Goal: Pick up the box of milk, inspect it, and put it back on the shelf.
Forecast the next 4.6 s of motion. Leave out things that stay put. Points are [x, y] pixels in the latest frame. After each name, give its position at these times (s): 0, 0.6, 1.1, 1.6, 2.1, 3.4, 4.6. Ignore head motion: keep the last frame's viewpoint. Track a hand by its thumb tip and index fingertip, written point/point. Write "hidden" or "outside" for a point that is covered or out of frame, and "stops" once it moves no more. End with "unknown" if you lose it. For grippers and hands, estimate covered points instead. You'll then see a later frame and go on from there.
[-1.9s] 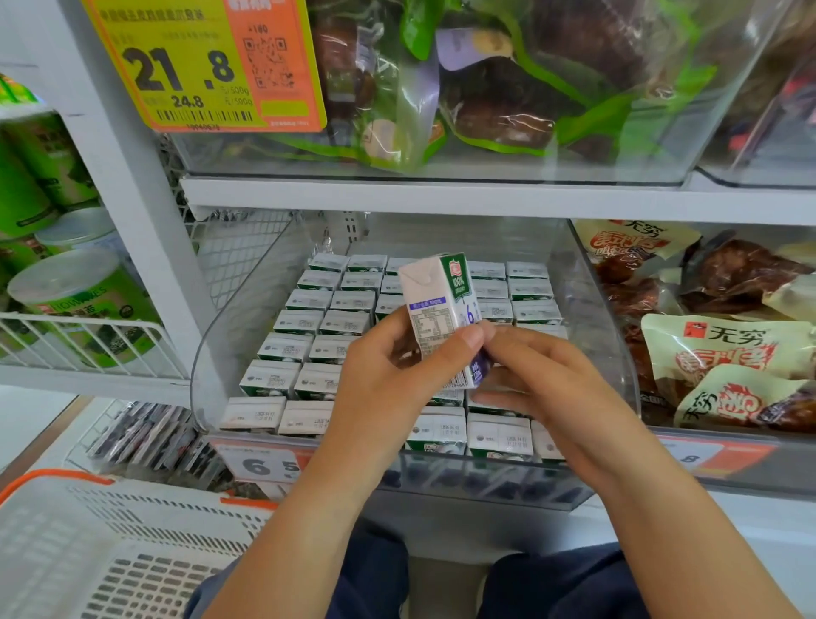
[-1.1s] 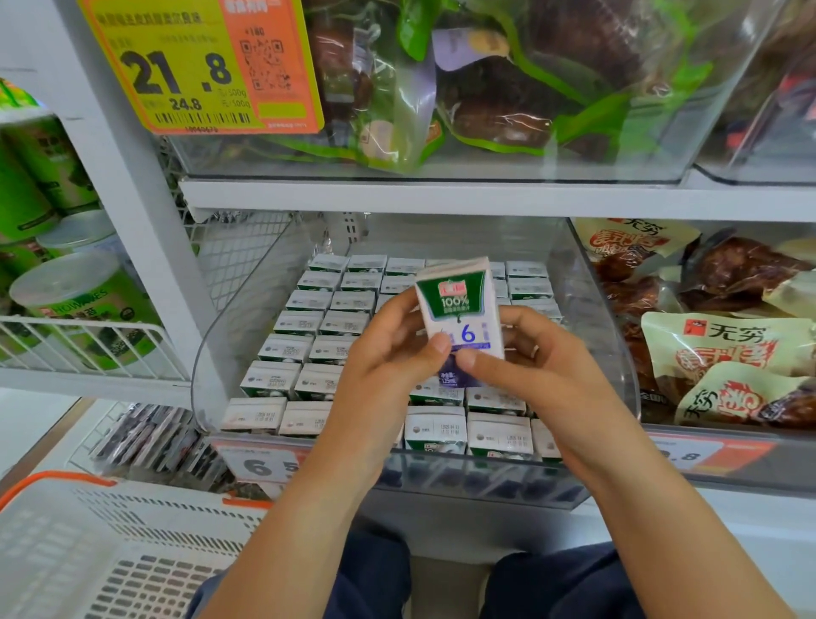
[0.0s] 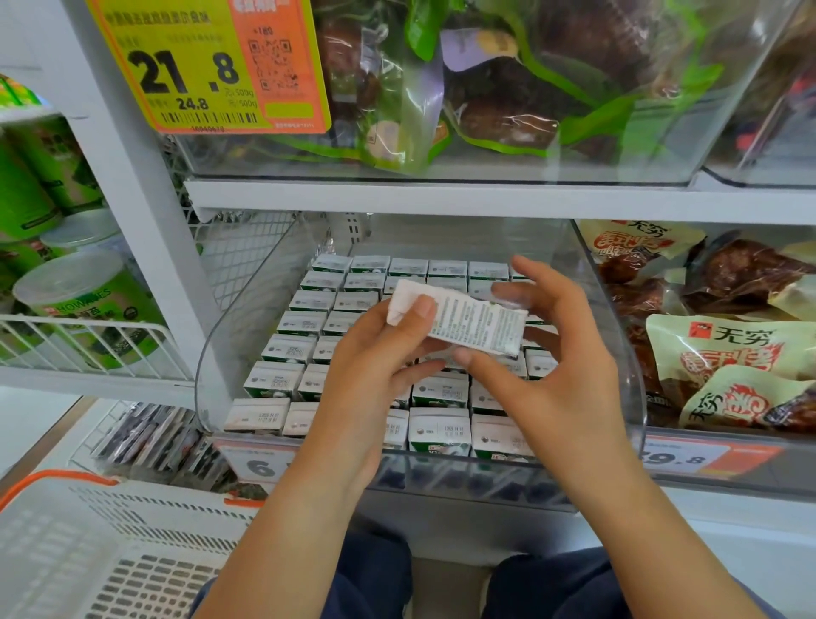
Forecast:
small grape-print drink carton: [456, 319] [438, 310] [436, 318] [460, 339] [377, 278] [398, 305] hidden
left hand: [435, 305]/[446, 300] [401, 311]/[423, 284] [457, 355]/[420, 277] [475, 364]/[454, 301] [377, 289]/[371, 242] [404, 313]/[402, 291] [442, 304]/[450, 301]
right hand: [450, 353]/[502, 262] [472, 349]/[491, 279] [448, 370]/[472, 288] [457, 382]/[482, 318] [456, 361]/[465, 323] [463, 363]/[463, 330] [490, 317]/[470, 323]

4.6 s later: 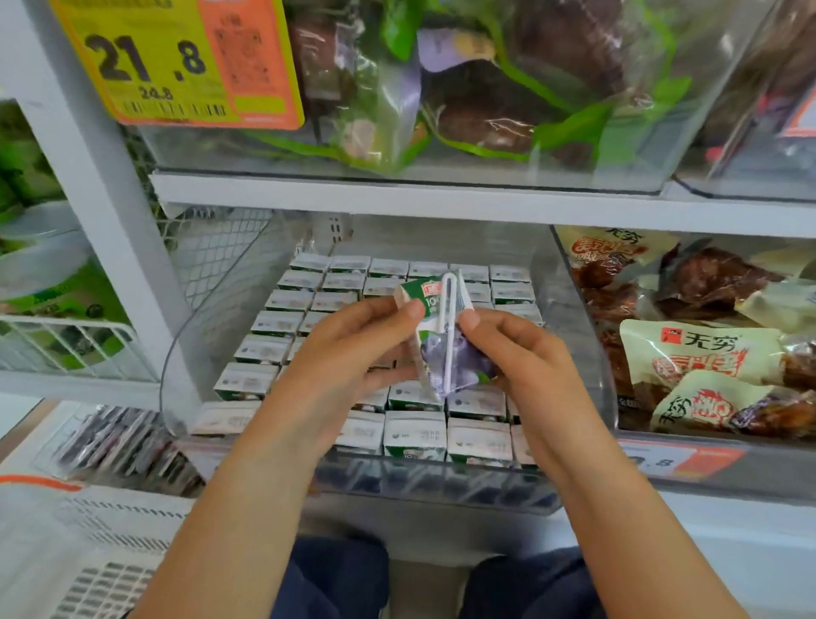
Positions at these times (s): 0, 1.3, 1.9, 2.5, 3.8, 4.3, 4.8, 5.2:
small grape-print drink carton: [444, 334] [435, 322] [450, 325] [450, 306] [447, 315] [445, 326] [452, 339] [436, 329]
left hand: [419, 307]/[428, 304] [454, 336]/[435, 285] [453, 332]/[462, 300] [443, 346]/[432, 271] [454, 316]/[452, 306] [433, 308]/[467, 322] [446, 326]/[476, 346] [420, 311]/[447, 324]
right hand: [466, 321]/[447, 326] [469, 314]/[457, 302] [460, 317]/[442, 308] [457, 320]/[466, 272] [474, 321]/[469, 287] [464, 320]/[446, 312] [459, 327]/[474, 296] [457, 317]/[465, 283]

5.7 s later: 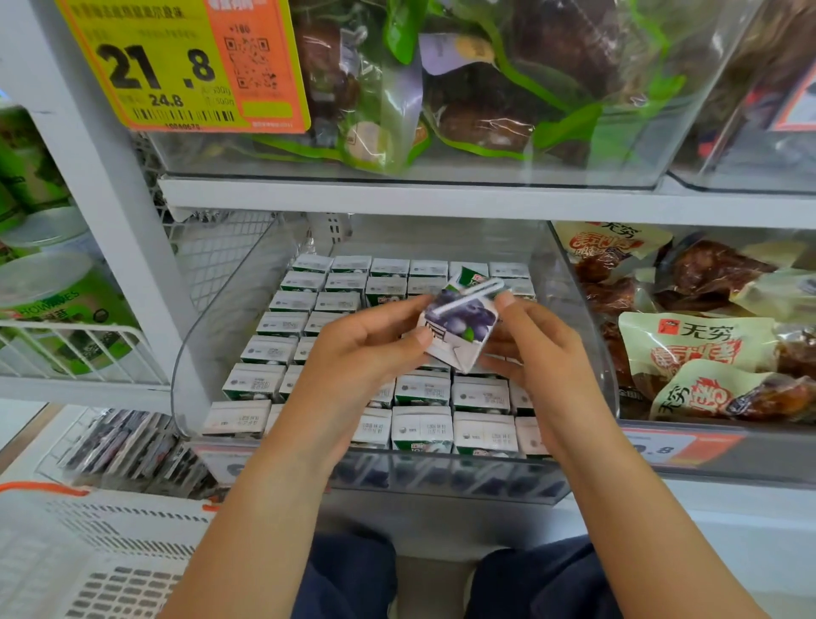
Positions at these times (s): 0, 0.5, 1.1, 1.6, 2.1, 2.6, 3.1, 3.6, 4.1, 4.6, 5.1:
small grape-print drink carton: [460, 319] [460, 327] [395, 269] [379, 292] [380, 306] stops
small grape-print drink carton: [385, 287] [385, 287] [385, 287] [385, 287] [385, 287] [388, 282] [420, 314] [434, 341] [429, 329] [439, 323] [455, 317]
left hand: [442, 338]/[447, 299] [414, 331]/[429, 302] [362, 336]/[324, 304] [357, 334]/[322, 303] [354, 334]/[323, 303] [354, 332]/[323, 301] [346, 314]/[341, 288] [431, 332]/[431, 320] [430, 326]/[419, 301] [449, 337]/[416, 278] [439, 355]/[429, 314]
right hand: [499, 292]/[476, 305] [492, 297]/[491, 313] [410, 279]/[422, 239] [391, 300]/[385, 265] [387, 283]/[379, 274] [375, 288]/[370, 266] [444, 285]/[446, 278] [472, 313]/[464, 299] [468, 300]/[454, 305] [486, 289]/[448, 304] [477, 300]/[486, 284]

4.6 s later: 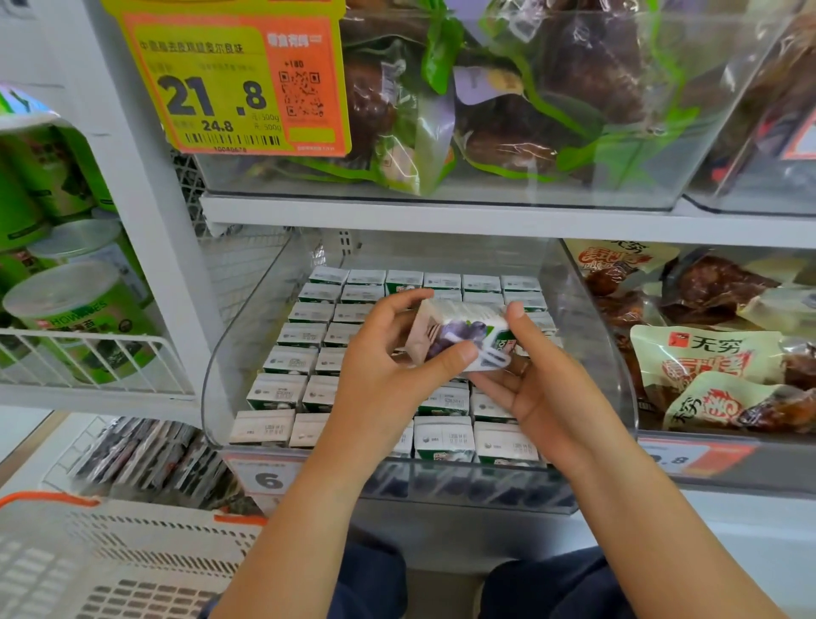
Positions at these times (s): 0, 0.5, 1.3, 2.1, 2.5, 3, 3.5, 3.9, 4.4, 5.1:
small grape-print drink carton: [462, 336] [475, 330] [463, 331] [459, 343] [457, 340] [444, 317] [451, 301] [406, 276] [408, 278] [401, 297]
left hand: [476, 350]/[441, 292] [460, 366]/[452, 327] [430, 351]/[424, 291] [459, 381]/[441, 319] [447, 376]/[433, 308] [421, 306]/[434, 326] [386, 312]/[361, 298] [379, 347]/[345, 317] stops
right hand: [509, 303]/[470, 317] [502, 313]/[506, 297] [472, 351]/[493, 291] [493, 350]/[485, 311] [495, 351]/[490, 303] [479, 334]/[485, 288] [470, 319]/[484, 290] [409, 284]/[419, 250] [409, 277]/[419, 247] [407, 284]/[399, 279]

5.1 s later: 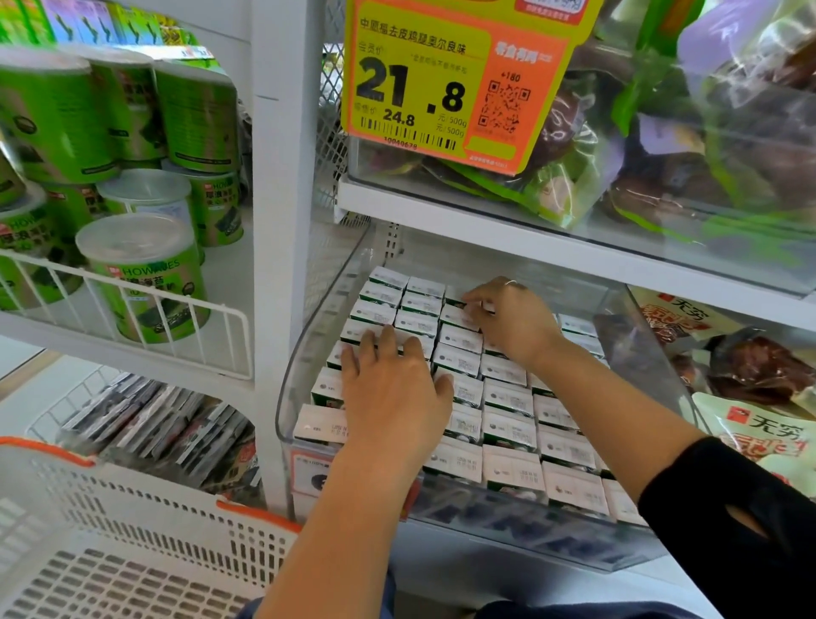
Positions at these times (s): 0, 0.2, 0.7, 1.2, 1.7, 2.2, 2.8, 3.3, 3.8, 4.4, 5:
small grape-print drink carton: [455, 294] [455, 294] [456, 290] [458, 289] [497, 302] [560, 368] [547, 365] [540, 368] [538, 361] [555, 359] [561, 394]
left hand: [445, 362]/[412, 324] [445, 362]/[412, 323] [443, 361]/[413, 323] [443, 361]/[412, 324] [444, 361]/[413, 320] [561, 370]/[546, 342] [558, 360]/[553, 379] [558, 388]/[536, 346] [563, 381]/[553, 332] [566, 383]/[557, 342] [593, 380]/[577, 382]
right hand: [470, 304]/[460, 296] [463, 299]/[455, 285] [449, 294]/[458, 277] [467, 280]/[458, 256] [496, 313]/[511, 281] [601, 336]/[589, 336] [617, 342]/[563, 349] [590, 355]/[572, 324] [611, 356]/[566, 338] [620, 344]/[570, 345] [589, 369]/[582, 328]

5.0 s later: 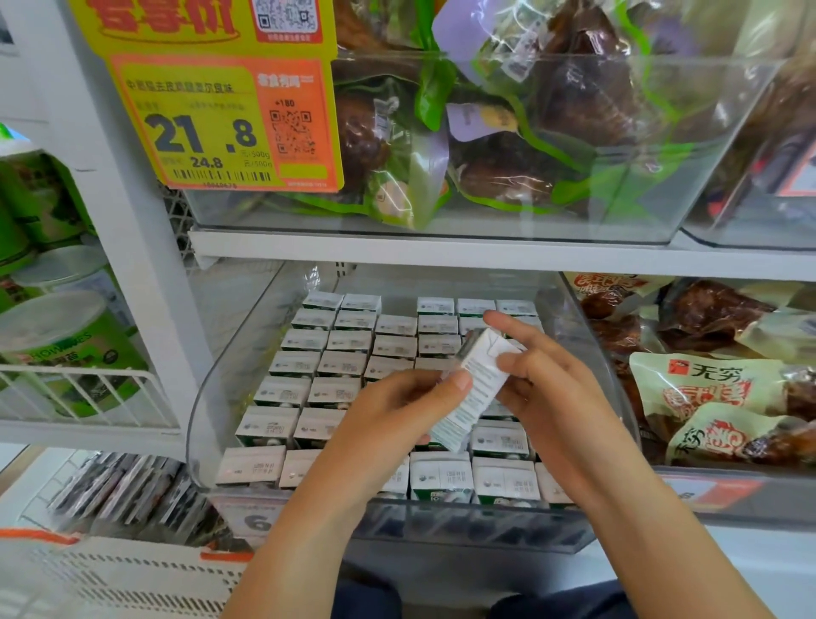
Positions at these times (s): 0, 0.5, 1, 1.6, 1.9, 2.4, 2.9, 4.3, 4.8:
small grape-print drink carton: [473, 387] [455, 374] [456, 371] [410, 349] [443, 361] [449, 384] [458, 385] [406, 292] [401, 301]
left hand: [468, 374]/[477, 373] [480, 411]/[444, 346] [488, 401]/[449, 328] [417, 335]/[392, 316] [444, 389]/[420, 340] [453, 423]/[424, 358] [412, 408]/[440, 335] [399, 297]/[410, 273] [399, 306]/[404, 287]
right hand: [490, 357]/[479, 317] [478, 356]/[476, 326] [472, 361]/[473, 323] [455, 371]/[430, 355] [472, 374]/[480, 322] [446, 423]/[453, 327] [424, 394]/[436, 368] [455, 391]/[472, 364] [454, 391]/[471, 364]

